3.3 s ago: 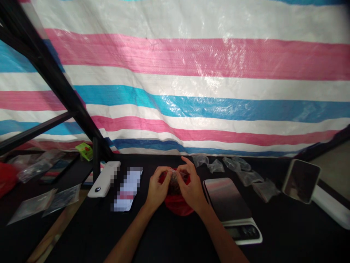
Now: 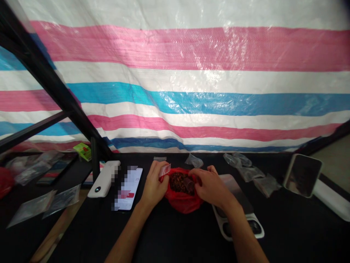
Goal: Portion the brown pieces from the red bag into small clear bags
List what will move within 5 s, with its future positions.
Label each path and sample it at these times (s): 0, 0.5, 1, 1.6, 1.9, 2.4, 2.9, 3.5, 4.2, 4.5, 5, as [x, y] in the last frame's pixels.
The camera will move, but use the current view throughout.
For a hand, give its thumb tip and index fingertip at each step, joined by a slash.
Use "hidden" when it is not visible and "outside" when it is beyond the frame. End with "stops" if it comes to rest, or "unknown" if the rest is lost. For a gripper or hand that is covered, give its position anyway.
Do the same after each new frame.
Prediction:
small clear zip bag: [165, 170] hidden hidden hidden hidden hidden [163, 169] [168, 177] stops
small clear scoop cup: [190, 186] [186, 185] [183, 173] [185, 179] [183, 181] [182, 180] [183, 178] [175, 176] stops
left hand: [163, 175]/[169, 165] [169, 174]/[174, 170] [167, 170]/[173, 168] [169, 171]/[173, 169] [167, 170]/[171, 168] [165, 169]/[169, 170] [171, 173]/[168, 164] [169, 174]/[171, 171] [170, 179]/[171, 170] [169, 179]/[172, 168] [172, 180]/[173, 171]
right hand: [198, 182]/[188, 178] [193, 190]/[182, 185] [187, 178]/[181, 170] [187, 181]/[182, 175] [187, 185]/[178, 178] [181, 185]/[177, 177] [183, 181]/[178, 173] [175, 182]/[171, 173] [178, 180]/[169, 176] [175, 182]/[170, 174] [179, 182]/[172, 176]

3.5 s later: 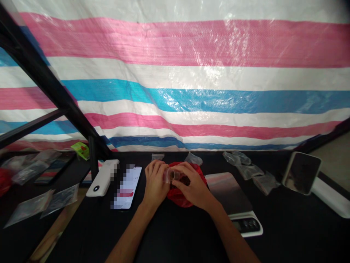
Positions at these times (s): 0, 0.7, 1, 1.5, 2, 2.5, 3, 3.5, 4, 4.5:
small clear zip bag: [167, 176] [168, 177] [168, 177] [168, 178] [169, 179] [164, 175] [166, 173] [162, 172] [158, 170] [169, 183]
small clear scoop cup: [174, 175] [172, 177] [173, 175] [173, 177] [174, 178] [184, 163] [184, 170] [181, 178] [188, 176] [188, 178]
left hand: [168, 173]/[170, 169] [169, 177]/[170, 168] [168, 178]/[171, 167] [171, 179]/[172, 169] [172, 178]/[173, 170] [174, 174]/[169, 170] [170, 169]/[169, 168] [167, 168]/[166, 170] [164, 167]/[162, 166] [177, 186]/[171, 180]
right hand: [175, 180]/[170, 172] [177, 179]/[168, 174] [174, 181]/[169, 173] [178, 180]/[171, 174] [179, 180]/[169, 174] [189, 167]/[183, 159] [188, 172]/[182, 166] [187, 182]/[177, 177] [193, 180]/[185, 174] [193, 180]/[184, 174]

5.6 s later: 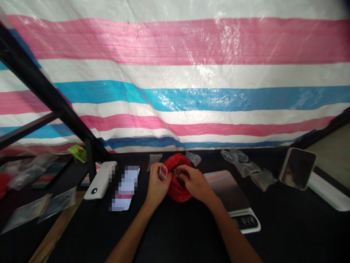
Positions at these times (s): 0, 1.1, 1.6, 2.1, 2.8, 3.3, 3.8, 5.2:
small clear scoop cup: [177, 173] [175, 173] [185, 172] [180, 174] [179, 167] [172, 178] [173, 174] [184, 172]
left hand: [169, 173]/[166, 170] [173, 176]/[172, 172] [174, 180]/[170, 177] [175, 176]/[169, 173] [174, 173]/[170, 172] [171, 178]/[173, 172] [175, 176]/[171, 176] [161, 180]/[164, 176]
right hand: [181, 175]/[176, 170] [180, 175]/[171, 172] [192, 177]/[182, 167] [183, 179]/[175, 171] [184, 172]/[176, 163] [176, 181]/[165, 172] [178, 176]/[170, 175] [191, 168]/[183, 166]

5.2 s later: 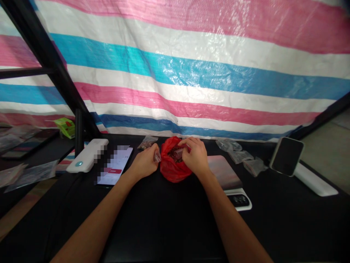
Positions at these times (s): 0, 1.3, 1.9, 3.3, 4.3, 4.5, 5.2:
left hand: [155, 161]/[158, 156] [165, 156]/[160, 154] [168, 150]/[163, 152] [164, 147]/[158, 149] [163, 155]/[160, 153] [164, 157]/[162, 156] [167, 159]/[161, 152]
right hand: [187, 148]/[179, 147] [181, 159]/[172, 154] [178, 154]/[172, 148] [180, 149]/[173, 144] [184, 156]/[175, 149] [186, 157]/[177, 150] [187, 160]/[174, 156]

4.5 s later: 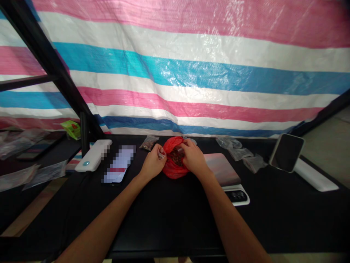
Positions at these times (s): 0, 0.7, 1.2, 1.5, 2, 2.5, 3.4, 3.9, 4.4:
small clear scoop cup: [179, 152] [180, 157] [177, 154] [176, 152] [175, 150] [168, 152] [179, 144] [180, 148] [181, 152]
left hand: [165, 155]/[163, 154] [168, 157]/[162, 151] [168, 152]/[162, 149] [170, 152]/[163, 151] [165, 149]/[161, 149] [167, 155]/[166, 153] [168, 151]/[165, 151] [167, 154]/[160, 141] [165, 155]/[170, 151]
right hand: [186, 155]/[177, 148] [187, 158]/[175, 154] [183, 157]/[175, 152] [180, 154]/[175, 149] [181, 154]/[174, 149] [174, 154]/[165, 150] [182, 147]/[177, 141] [166, 157]/[163, 157] [187, 136]/[183, 138]

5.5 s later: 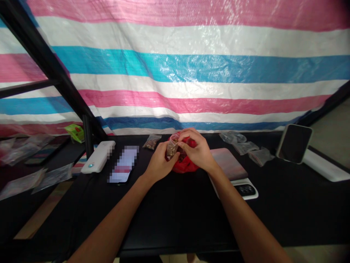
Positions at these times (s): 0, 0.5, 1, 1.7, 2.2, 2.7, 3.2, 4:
small clear zip bag: [172, 147] [189, 136] [224, 160] [229, 163] [229, 163] [227, 162] [211, 151] [185, 144]
left hand: [177, 153]/[176, 144] [170, 149]/[170, 140] [163, 144]/[165, 140] [172, 150]/[175, 147] [204, 183]/[211, 170] [200, 180]/[210, 179] [174, 150]/[176, 149] [175, 157]/[176, 148]
right hand: [178, 143]/[179, 141] [190, 136]/[188, 127] [224, 161]/[216, 149] [234, 146]/[230, 143] [235, 143]/[229, 144] [227, 170]/[220, 148] [209, 155]/[203, 145] [182, 147]/[174, 134]

